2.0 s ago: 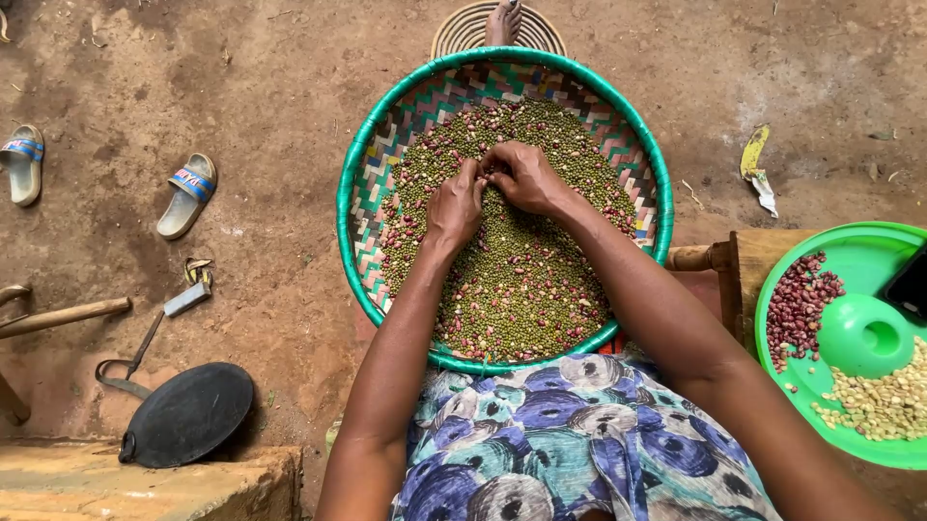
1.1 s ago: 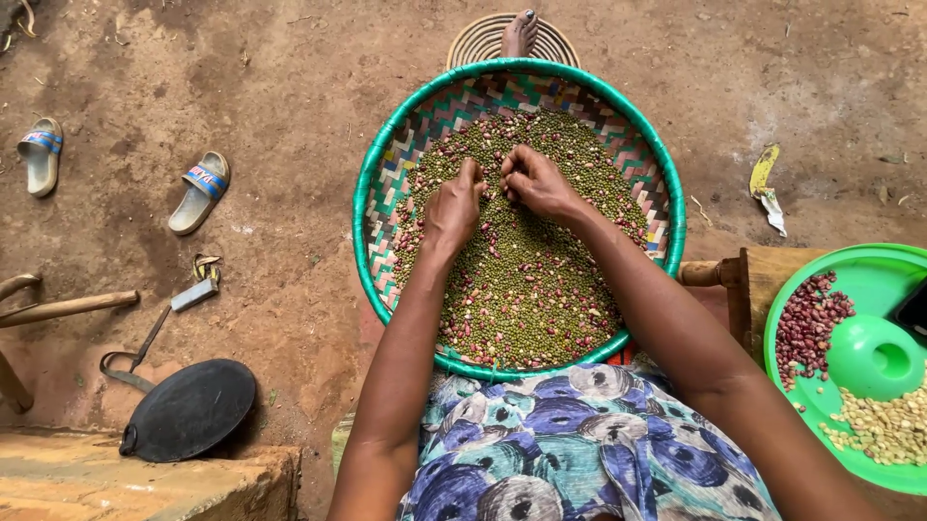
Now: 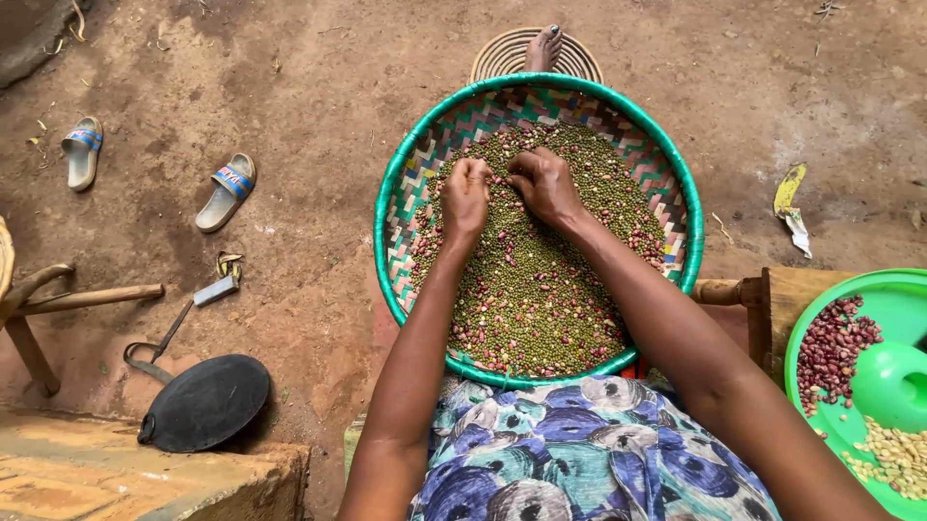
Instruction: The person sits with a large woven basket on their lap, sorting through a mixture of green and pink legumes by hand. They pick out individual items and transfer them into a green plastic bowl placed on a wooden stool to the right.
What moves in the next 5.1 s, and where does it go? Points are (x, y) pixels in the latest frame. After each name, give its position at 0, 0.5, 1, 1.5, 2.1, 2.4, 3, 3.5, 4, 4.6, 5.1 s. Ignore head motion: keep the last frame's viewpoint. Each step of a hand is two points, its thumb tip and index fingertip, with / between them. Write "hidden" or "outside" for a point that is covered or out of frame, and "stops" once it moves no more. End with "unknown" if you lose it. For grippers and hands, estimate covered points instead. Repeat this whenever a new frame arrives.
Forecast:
handful of red beans: hidden hidden hidden hidden (474, 196) hidden hidden hidden hidden (530, 223) (523, 232)
left hand: (480, 161)/(488, 174) (506, 187)/(502, 194) (472, 154)/(475, 177) (493, 192)/(497, 184) (472, 171)/(488, 174) (484, 161)/(496, 175) (526, 242)/(513, 276) (512, 207)/(490, 236) (523, 238)/(510, 272) (520, 177)/(529, 180) (508, 188)/(542, 206)
right hand: (508, 179)/(507, 169) (522, 201)/(519, 192) (532, 175)/(530, 168) (501, 191)/(503, 187) (516, 240)/(515, 228) (519, 265)/(514, 249) (533, 191)/(529, 184) (541, 250)/(541, 242) (531, 204)/(531, 194) (541, 220)/(534, 211) (529, 226)/(510, 210)

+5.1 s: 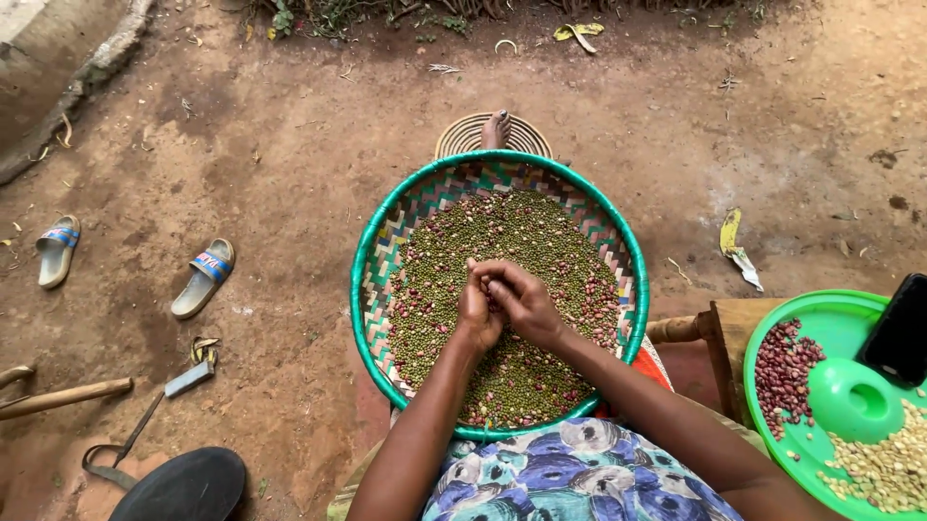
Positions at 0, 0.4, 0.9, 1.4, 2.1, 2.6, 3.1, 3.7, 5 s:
left hand: (468, 251)/(500, 263) (475, 260)/(490, 270) (438, 254)/(463, 270) (461, 258)/(483, 271) (483, 268)/(502, 281) (477, 270)/(495, 284) (463, 264)/(482, 269) (455, 257)/(476, 266) (462, 265)/(479, 275)
right hand: (488, 282)/(470, 269) (527, 409)/(501, 394) (479, 337)/(483, 314) (522, 342)/(508, 287) (499, 352)/(500, 355) (518, 378)/(511, 322) (503, 412)/(477, 400) (485, 324)/(480, 289) (508, 305)/(496, 278)

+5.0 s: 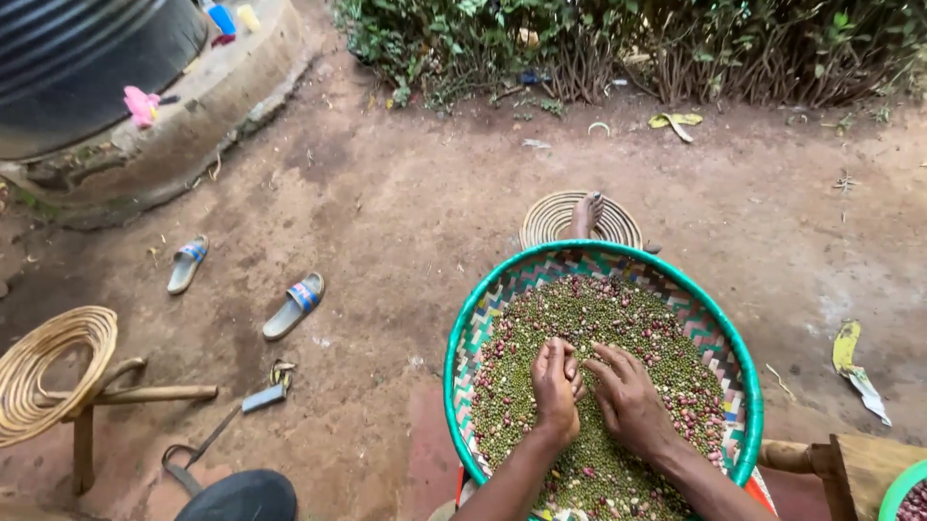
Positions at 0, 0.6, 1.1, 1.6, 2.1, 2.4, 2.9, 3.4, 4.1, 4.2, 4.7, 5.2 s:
handful of red beans: hidden hidden hidden (543, 355) (550, 338) hidden hidden hidden hidden hidden hidden (553, 315)
left hand: (556, 340)/(573, 353) (524, 331)/(543, 332) (514, 328)/(529, 329) (531, 327)/(544, 328) (547, 308)/(556, 308) (551, 267)/(563, 270) (583, 313)/(582, 299) (572, 295)/(570, 296) (576, 307)/(573, 307) (570, 300)/(566, 301) (574, 303)/(572, 336) (552, 296)/(564, 301)
right hand: (596, 388)/(586, 359) (567, 356)/(558, 315) (578, 460)/(552, 436) (571, 302)/(568, 294) (606, 293)/(608, 284) (592, 357)/(588, 345) (583, 308)/(579, 294) (613, 299)/(605, 290) (607, 294)/(603, 288) (613, 294)/(610, 284) (601, 321)/(597, 311) (615, 302)/(608, 296)

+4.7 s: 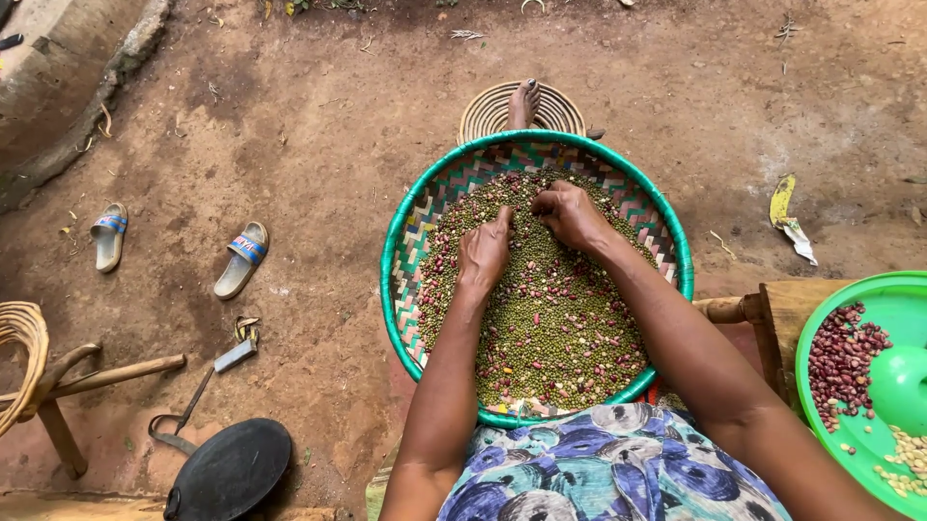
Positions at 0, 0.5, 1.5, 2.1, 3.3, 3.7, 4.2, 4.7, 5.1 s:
handful of red beans: hidden (486, 225) hidden (517, 243) (454, 223) (460, 224) hidden hidden hidden
left hand: (505, 209)/(511, 243) (482, 206)/(496, 209) (512, 231)/(507, 235) (498, 200)/(530, 221) (437, 190)/(454, 183) (443, 191)/(458, 189) (485, 222)/(475, 225) (495, 223)/(487, 234) (532, 243)/(524, 234)
right hand: (540, 222)/(534, 213) (548, 201)/(541, 195) (525, 242)/(524, 233) (535, 190)/(523, 176) (494, 285)/(495, 266) (519, 227)/(526, 221) (497, 232)/(501, 227) (516, 250)/(515, 232) (530, 197)/(531, 197)

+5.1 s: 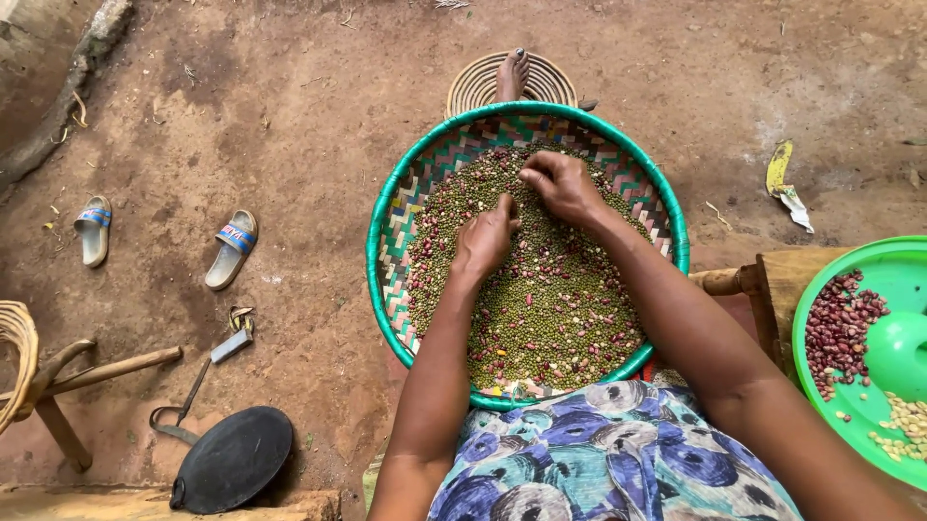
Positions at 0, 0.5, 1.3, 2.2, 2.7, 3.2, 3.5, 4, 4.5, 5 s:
handful of red beans: hidden hidden (486, 213) (465, 212) hidden hidden hidden hidden hidden hidden
left hand: (523, 222)/(515, 214) (522, 226)/(513, 222) (477, 172)/(496, 196) (452, 178)/(463, 177) (450, 174)/(461, 172) (449, 175)/(460, 174) (437, 175)/(450, 174) (439, 175)/(453, 172) (490, 188)/(487, 183) (472, 181)/(482, 201)
right hand: (520, 175)/(521, 174) (533, 238)/(532, 231) (537, 230)/(532, 219) (557, 214)/(547, 211) (492, 345)/(469, 339) (479, 316)/(471, 305) (495, 246)/(486, 200) (529, 284)/(519, 279) (518, 182)/(511, 172) (543, 155)/(530, 149)

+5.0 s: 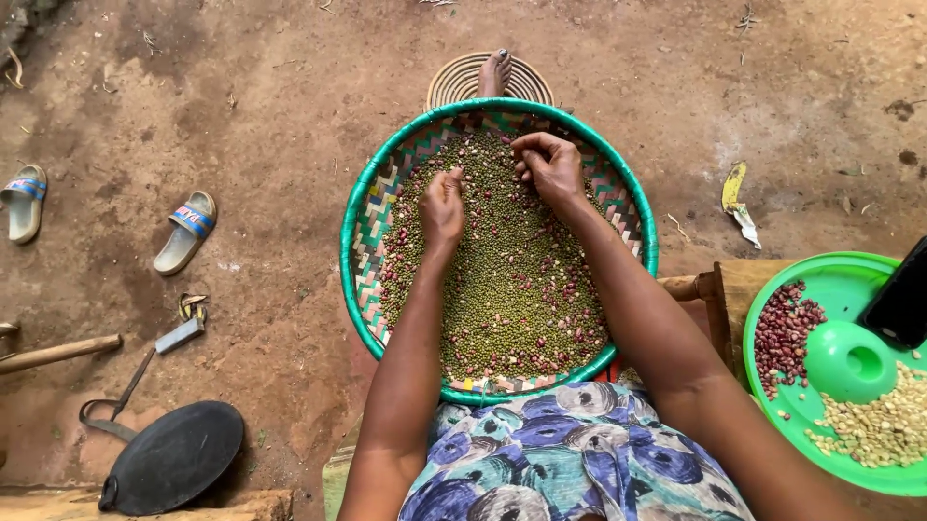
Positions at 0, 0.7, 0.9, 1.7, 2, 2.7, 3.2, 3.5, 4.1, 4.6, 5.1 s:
left hand: (453, 171)/(461, 193) (489, 189)/(489, 206) (472, 181)/(475, 181) (482, 175)/(490, 178) (503, 199)/(506, 193) (479, 172)/(475, 197) (461, 165)/(462, 173) (468, 166)/(477, 180) (426, 159)/(449, 189) (468, 186)/(459, 182) (463, 183)/(462, 181)
right hand: (524, 151)/(512, 144) (514, 162)/(516, 156) (534, 152)/(525, 143) (520, 193)/(518, 184) (517, 205)/(516, 196) (523, 201)/(521, 190) (524, 166)/(534, 168) (523, 209)/(523, 199) (535, 163)/(524, 156) (505, 215)/(506, 205) (520, 163)/(510, 157)

